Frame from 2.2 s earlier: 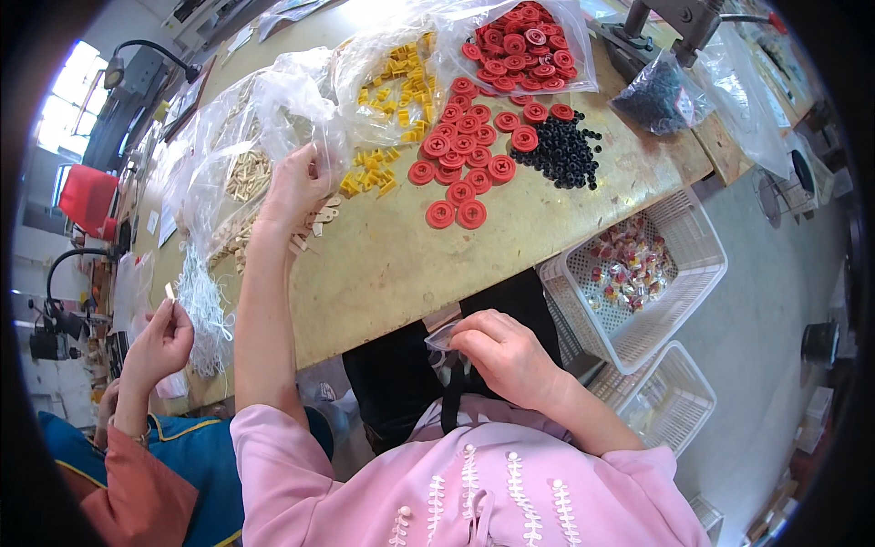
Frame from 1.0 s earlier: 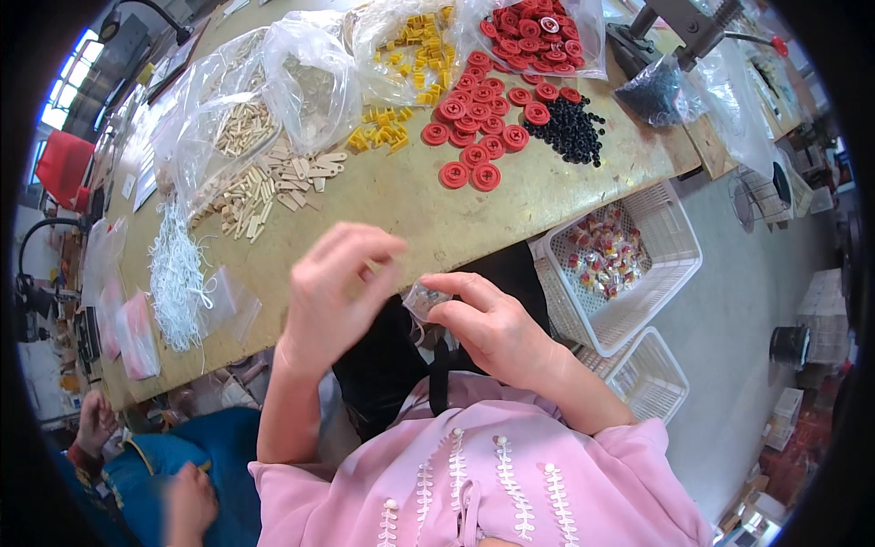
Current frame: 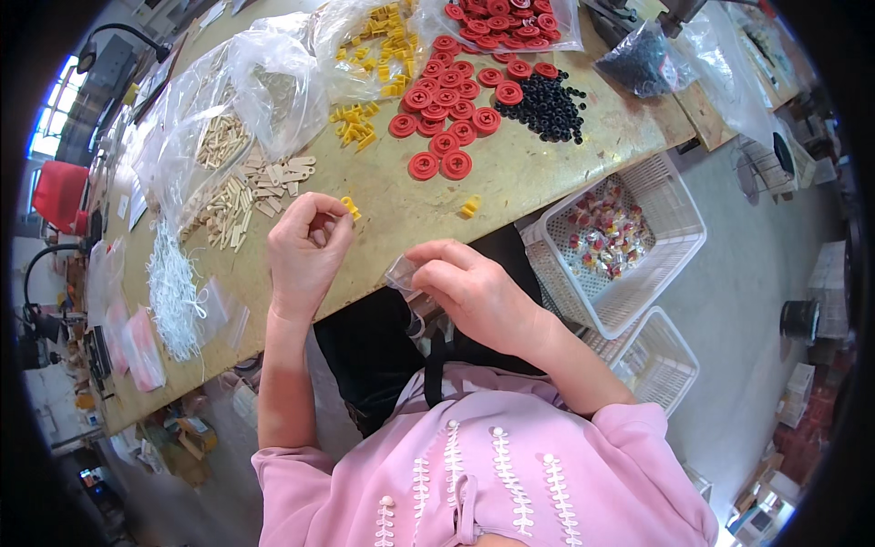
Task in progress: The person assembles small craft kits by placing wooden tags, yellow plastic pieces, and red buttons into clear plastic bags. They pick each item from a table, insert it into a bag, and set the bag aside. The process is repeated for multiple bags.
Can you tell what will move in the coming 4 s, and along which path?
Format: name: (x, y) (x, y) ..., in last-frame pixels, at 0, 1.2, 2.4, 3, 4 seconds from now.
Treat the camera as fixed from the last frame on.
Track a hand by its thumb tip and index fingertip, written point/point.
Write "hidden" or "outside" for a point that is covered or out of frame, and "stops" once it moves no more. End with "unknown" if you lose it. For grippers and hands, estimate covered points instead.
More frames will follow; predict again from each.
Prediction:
small clear zip bag: (402, 276) (457, 269) (436, 286) (404, 293) (459, 279)
yellow plastic piece: (350, 208) (461, 270) (437, 287) hidden hidden
yellow plastic piece: hidden hidden (365, 176) (397, 279) (464, 279)
left hand: (346, 221)/(343, 220) (425, 244)/(427, 232) (373, 184)/(368, 168) (387, 286)/(386, 264) (430, 165)/(422, 144)
right hand: (435, 291)/(424, 281) (482, 294)/(469, 283) (458, 303)/(450, 295) (417, 306)/(406, 294) (477, 303)/(470, 292)

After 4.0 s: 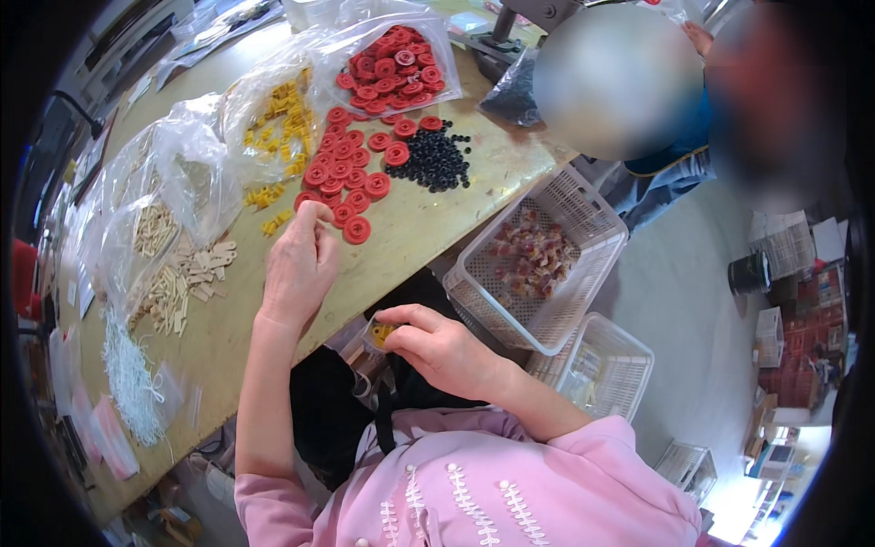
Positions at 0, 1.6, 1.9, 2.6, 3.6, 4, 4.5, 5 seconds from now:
small clear zip bag: (379, 334) (326, 363) (339, 359) (398, 341) (414, 324) (378, 339) (348, 365) (343, 400)
red round button: hidden (328, 366) (343, 360) (400, 342) (420, 324) hidden hidden hidden
left hand: (336, 234)/(327, 215) (314, 353)/(325, 318) (331, 357)/(339, 317) (365, 290)/(371, 286) (395, 205)/(392, 200) (368, 342)/(364, 339) (347, 376)/(338, 345) (328, 386)/(329, 377)
right hand: (400, 352)/(390, 343) (340, 388)/(334, 381) (350, 388)/(349, 385) (414, 362)/(408, 351) (425, 345)/(424, 335) (392, 363)/(385, 347) (373, 390)/(359, 375) (347, 392)/(343, 378)

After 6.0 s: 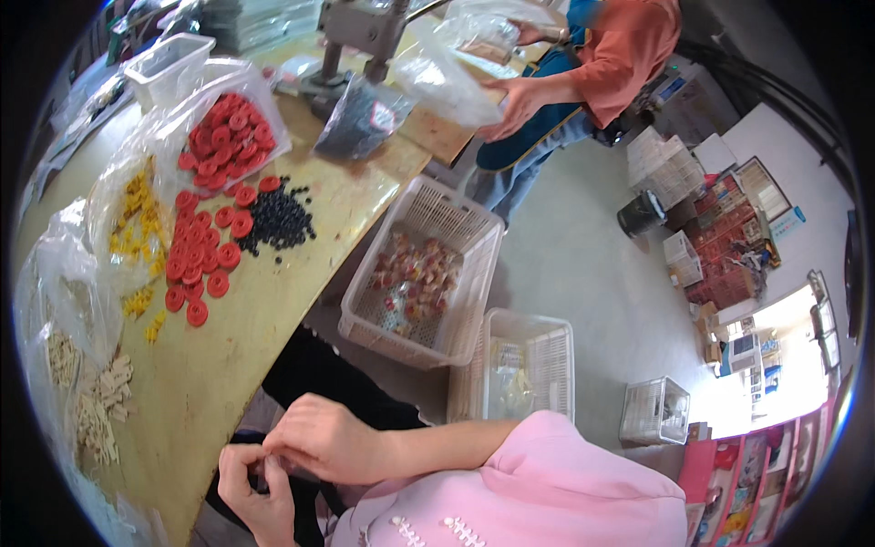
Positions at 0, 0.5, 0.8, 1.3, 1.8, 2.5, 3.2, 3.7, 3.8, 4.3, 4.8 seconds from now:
small clear zip bag: (275, 462) (307, 437) (403, 299) hidden hidden hidden hidden hidden hidden hidden hidden
small clear zip bag: hidden hidden (159, 536) (158, 528) (211, 512) (230, 487) (240, 498) (248, 546) (257, 546) (243, 530) (219, 529)
knotted white string: hidden hidden hidden (126, 525) (126, 525) (126, 525) (126, 525) (126, 525) (126, 525) hidden (209, 539)
left hand: (265, 458)/(262, 460) (292, 462)/(288, 463) (282, 464)/(275, 472) (167, 529)/(163, 533) (223, 509)/(219, 516) (243, 490)/(234, 491) (274, 499)/(263, 508) (203, 540)/(194, 537) (147, 526)/(138, 521) unknown
right hand: (282, 456)/(273, 446) (315, 410)/(308, 410) (414, 286)/(406, 277) (302, 407)/(288, 410) (243, 500)/(245, 502) (253, 483)/(271, 486) (262, 474)/(276, 480) (295, 516)/(271, 528) (294, 516)/(271, 526) (283, 507)/(261, 514) (262, 528)/(243, 522)

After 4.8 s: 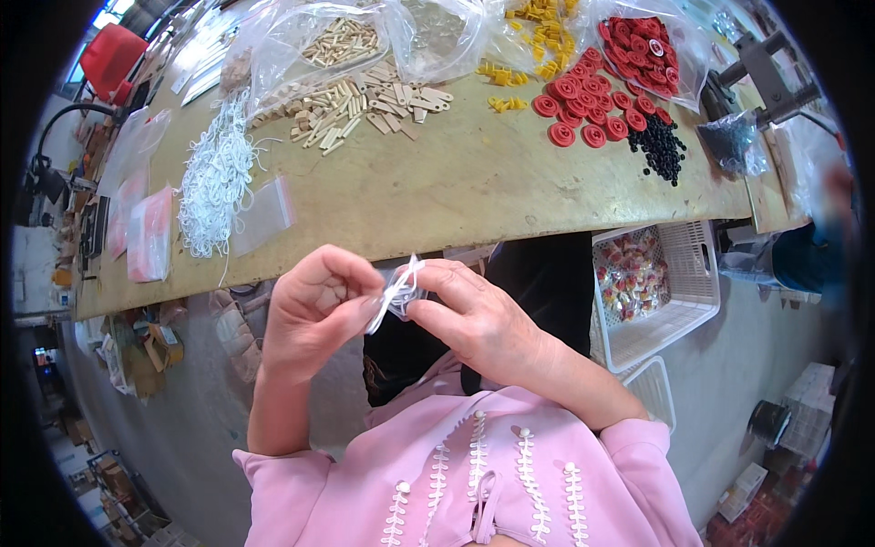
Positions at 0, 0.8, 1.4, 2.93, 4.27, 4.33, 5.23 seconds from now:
small clear zip bag: (403, 293) (403, 296) (410, 297) (421, 277) (426, 270) (426, 268) (470, 267)
left hand: (374, 302)/(369, 277) (408, 338)/(394, 318) (250, 121)/(261, 103) (307, 183)/(304, 175) (333, 164)/(324, 164) (341, 175)/(332, 174) (413, 112)/(407, 105)
right hand: (424, 327)/(418, 307) (434, 333)/(425, 309) (450, 315)/(441, 306) (457, 306)/(447, 290) (450, 299)/(443, 282) (451, 298)/(444, 280) (483, 297)/(479, 282)

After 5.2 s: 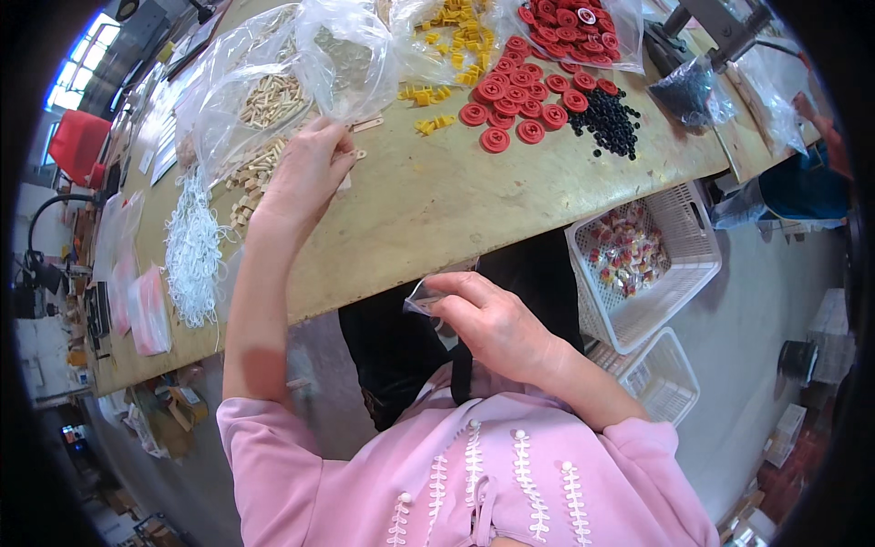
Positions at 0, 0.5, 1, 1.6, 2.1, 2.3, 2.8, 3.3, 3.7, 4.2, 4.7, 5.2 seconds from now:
small clear zip bag: (422, 299) (428, 292) (430, 295) (451, 293) (462, 266) (465, 269) (453, 281) (465, 281) (450, 270) (448, 282) (458, 272) (465, 268)
yellow plastic piece: hidden hidden hidden hidden hidden hidden hidden (392, 154) (412, 209) (443, 274) (461, 275) (465, 271)
yellow plastic piece: hidden hidden hidden hidden hidden hidden hidden (435, 151) (435, 151) (435, 151) (437, 149) (448, 261)
small metal wire piece: hidden hidden hidden hidden (440, 209) (463, 261) hidden hidden hidden hidden hidden hidden
left hand: (348, 154)/(342, 148) (399, 263)/(392, 247) (339, 187)/(341, 178) (379, 97)/(374, 87) (438, 210)/(442, 186) (458, 270)/(473, 244) (410, 100)/(416, 86) (389, 168)/(401, 142) (419, 232)/(415, 184) (428, 267)/(438, 245) (438, 163)/(440, 147) (452, 276)/(463, 239)
right hand: (449, 321)/(441, 307) (456, 312)/(450, 299) (460, 312)/(453, 302) (474, 312)/(471, 302) (486, 296)/(483, 278) (480, 301)/(476, 284) (474, 304)/(471, 292) (485, 309)/(481, 292) (477, 300)/(469, 283) (464, 300)/(456, 288) (484, 296)/(477, 282) (483, 300)/(472, 282)

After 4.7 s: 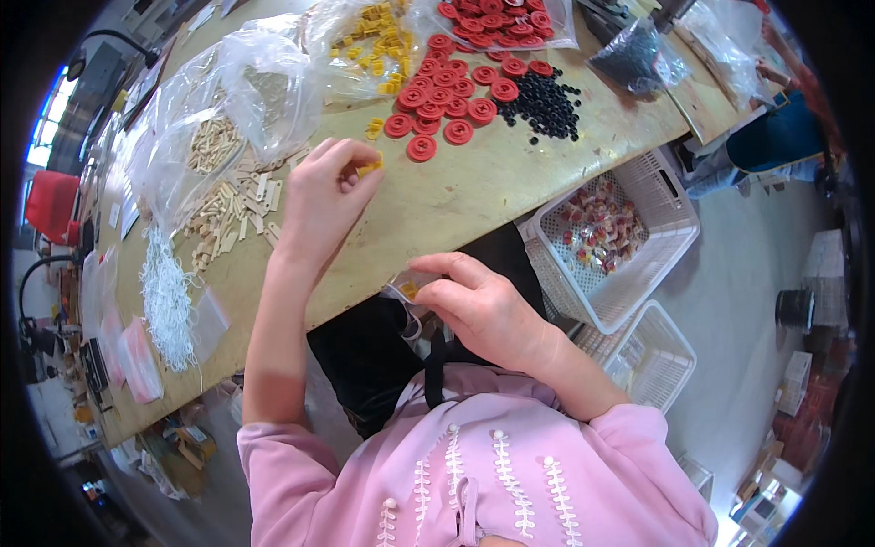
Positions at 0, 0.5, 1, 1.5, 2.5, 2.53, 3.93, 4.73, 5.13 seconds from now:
small clear zip bag: (403, 287) (410, 283) (424, 276) (452, 275) (490, 254) (492, 253) (433, 305) (437, 320) (443, 320)
yellow plastic piece: (368, 167) (384, 282) (428, 277) (460, 274) hidden hidden hidden hidden hidden
red round button: hidden hidden hidden (476, 110) (492, 252) (494, 251) hidden hidden hidden
left hand: (372, 180)/(372, 163) (394, 295)/(398, 257) (406, 203)/(415, 184) (472, 117)/(474, 101) (480, 111)/(481, 99) (482, 113)/(483, 101) (422, 302)/(427, 289) (414, 313)/(411, 308) (417, 318)/(412, 317)
right hand: (434, 308)/(423, 295) (434, 311)/(418, 296) (445, 306)/(432, 290) (471, 298)/(464, 281) (504, 287)/(502, 270) (506, 286)/(504, 269) (448, 294)/(439, 290) (448, 301)/(451, 294) (449, 307)/(447, 299)

